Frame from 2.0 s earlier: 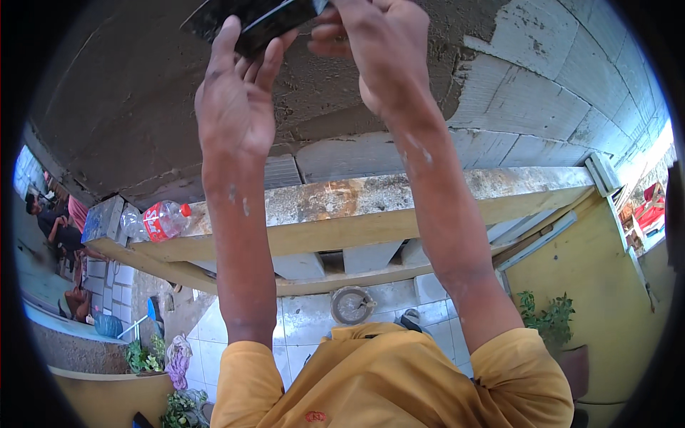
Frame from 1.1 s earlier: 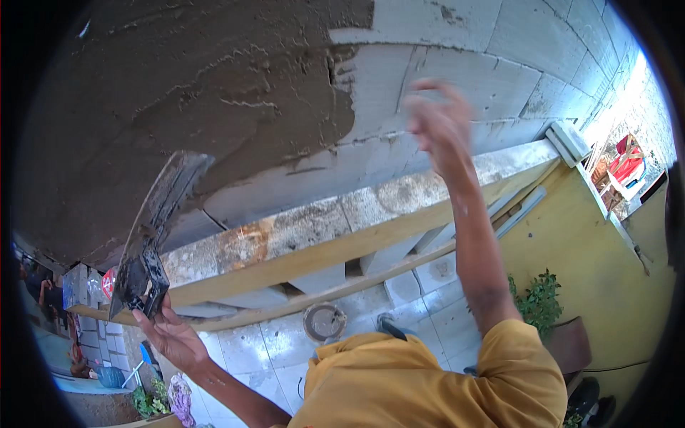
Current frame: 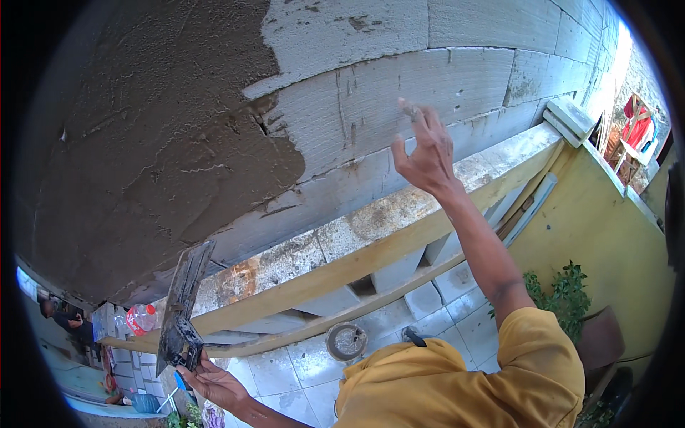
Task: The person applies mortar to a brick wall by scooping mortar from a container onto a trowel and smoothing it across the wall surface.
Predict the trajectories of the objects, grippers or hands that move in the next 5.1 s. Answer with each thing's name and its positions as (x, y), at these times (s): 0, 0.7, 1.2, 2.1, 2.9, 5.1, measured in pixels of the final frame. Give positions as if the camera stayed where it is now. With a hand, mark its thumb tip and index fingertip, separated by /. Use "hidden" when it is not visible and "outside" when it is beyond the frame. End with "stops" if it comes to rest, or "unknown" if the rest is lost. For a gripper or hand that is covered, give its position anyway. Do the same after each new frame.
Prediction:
rectangular steel plastering trowel: (183, 305) (184, 299) (183, 308) (294, 229) (181, 192) (248, 174)
left hand: (182, 366)/(182, 348) (179, 360)/(180, 341) (179, 364)/(180, 344) (264, 280)/(274, 262) (264, 327)/(273, 317) (218, 341)/(226, 335)
right hand: (395, 130)/(411, 92) (381, 152)/(383, 140) (407, 124)/(407, 118) (302, 275)/(292, 248) (196, 201)/(206, 197) (260, 185)/(279, 189)

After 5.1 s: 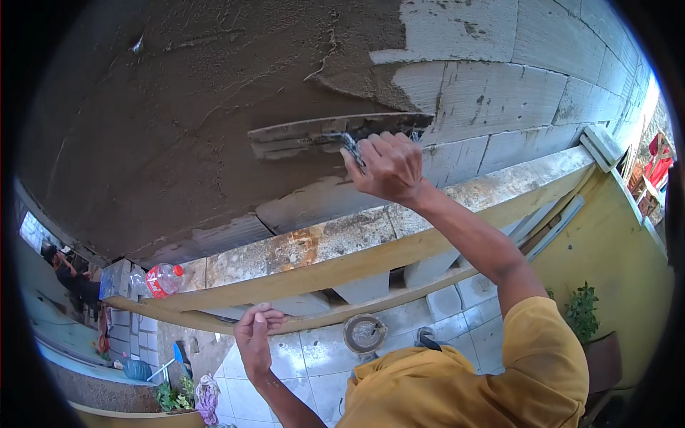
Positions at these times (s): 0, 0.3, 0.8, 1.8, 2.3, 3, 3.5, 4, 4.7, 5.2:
rectangular steel plastering trowel: (340, 135) (398, 30) (462, 7) outside (267, 99) outside (251, 159) outside outside outside
left hand: (255, 311)/(264, 306) (254, 317)/(262, 311) (249, 334)/(256, 329) (244, 312)/(251, 304) (224, 338)/(231, 330) (199, 357)/(207, 351) (204, 322)/(212, 313) (198, 348)/(205, 340) (197, 296)/(207, 289) (234, 355)/(239, 345)
right hand: (350, 149)/(372, 155) (417, 54)/(434, 64) (454, 8)/(468, 21) outside (274, 113)/(294, 101) unknown

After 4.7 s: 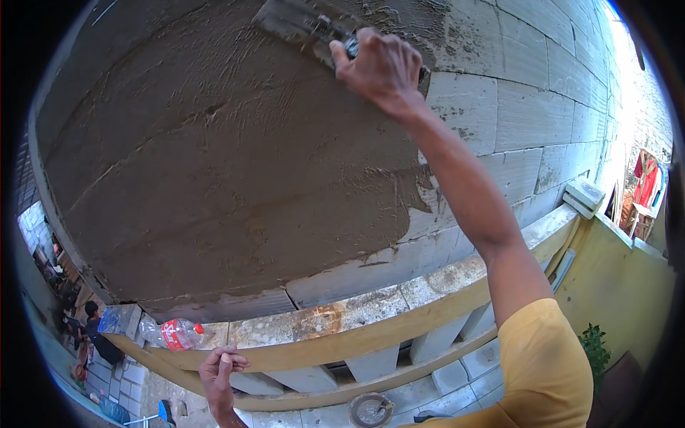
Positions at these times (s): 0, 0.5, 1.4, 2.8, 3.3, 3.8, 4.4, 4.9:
rectangular steel plastering trowel: (334, 39) (499, 52) (538, 111) outside outside outside outside outside
left hand: (226, 351)/(234, 347) (252, 411)/(255, 405) outside outside outside outside outside outside
right hand: (341, 47)/(365, 50) (497, 41)/(504, 59) (545, 122)/(536, 124) outside (389, 410)/(390, 402) (396, 404)/(395, 399) (391, 418)/(397, 413) (396, 415)/(399, 417)

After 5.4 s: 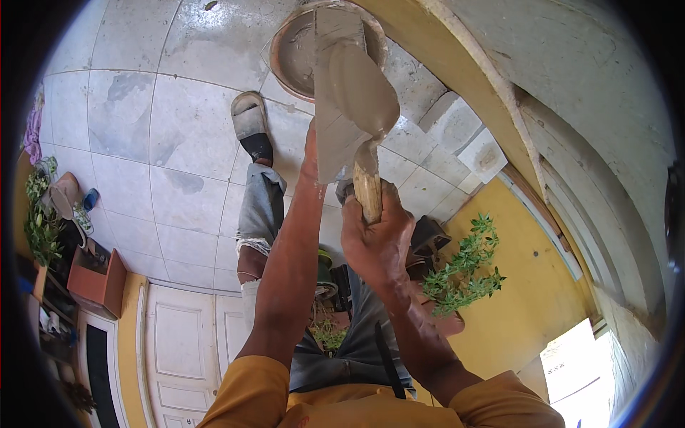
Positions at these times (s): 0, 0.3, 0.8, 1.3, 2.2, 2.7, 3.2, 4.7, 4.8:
rectangular steel plastering trowel: (340, 96) (336, 100) (334, 95) (304, 104) hidden hidden hidden hidden hidden
wooden-handled scoop trowel: (366, 112) (354, 125) (370, 115) (367, 76) (489, 415) hidden hidden hidden hidden
left hand: (334, 114)/(347, 91) (316, 124)/(338, 103) (313, 119)/(328, 104) (297, 128)/(313, 115) unknown
right hand: (354, 197)/(367, 187) (358, 203)/(366, 194) (373, 193)/(379, 183) (390, 112)/(399, 104) unknown

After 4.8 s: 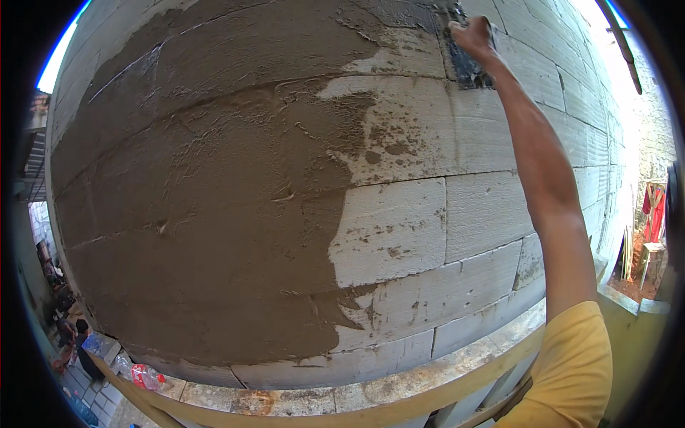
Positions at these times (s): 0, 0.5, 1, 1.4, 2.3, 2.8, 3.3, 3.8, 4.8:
rectangular steel plastering trowel: (464, 47) (469, 40) (291, 81) (435, 31) (342, 79) (483, 64) (458, 50) (339, 102) (303, 90)
right hand: (452, 25)/(464, 30) (469, 22)/(479, 32) (287, 65)/(307, 66) (423, 4)/(434, 21) (360, 61)/(380, 61) (455, 32)/(467, 37) (447, 27)/(463, 35) (349, 86)/(361, 81) (319, 68)/(338, 65)

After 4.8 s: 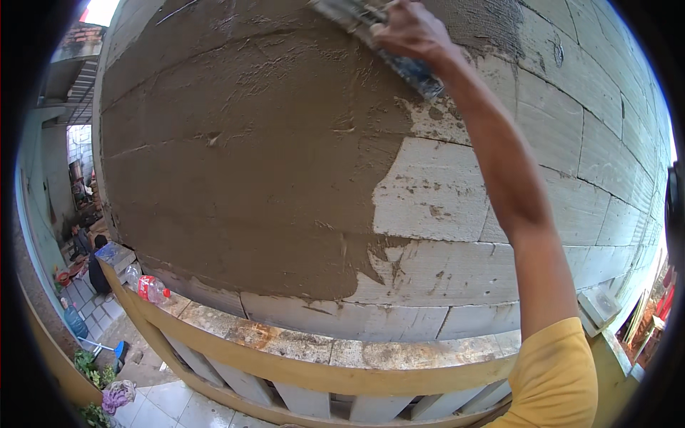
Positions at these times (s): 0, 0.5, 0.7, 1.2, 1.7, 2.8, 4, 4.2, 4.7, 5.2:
rectangular steel plastering trowel: (377, 43) (479, 89) (459, 102) (570, 145) (518, 258) outside outside outside outside outside
right hand: (396, 27)/(412, 29) (487, 86)/(494, 86) (465, 104)/(474, 105) (569, 138)/(580, 136) (537, 269)/(537, 253) outside outside outside outside outside

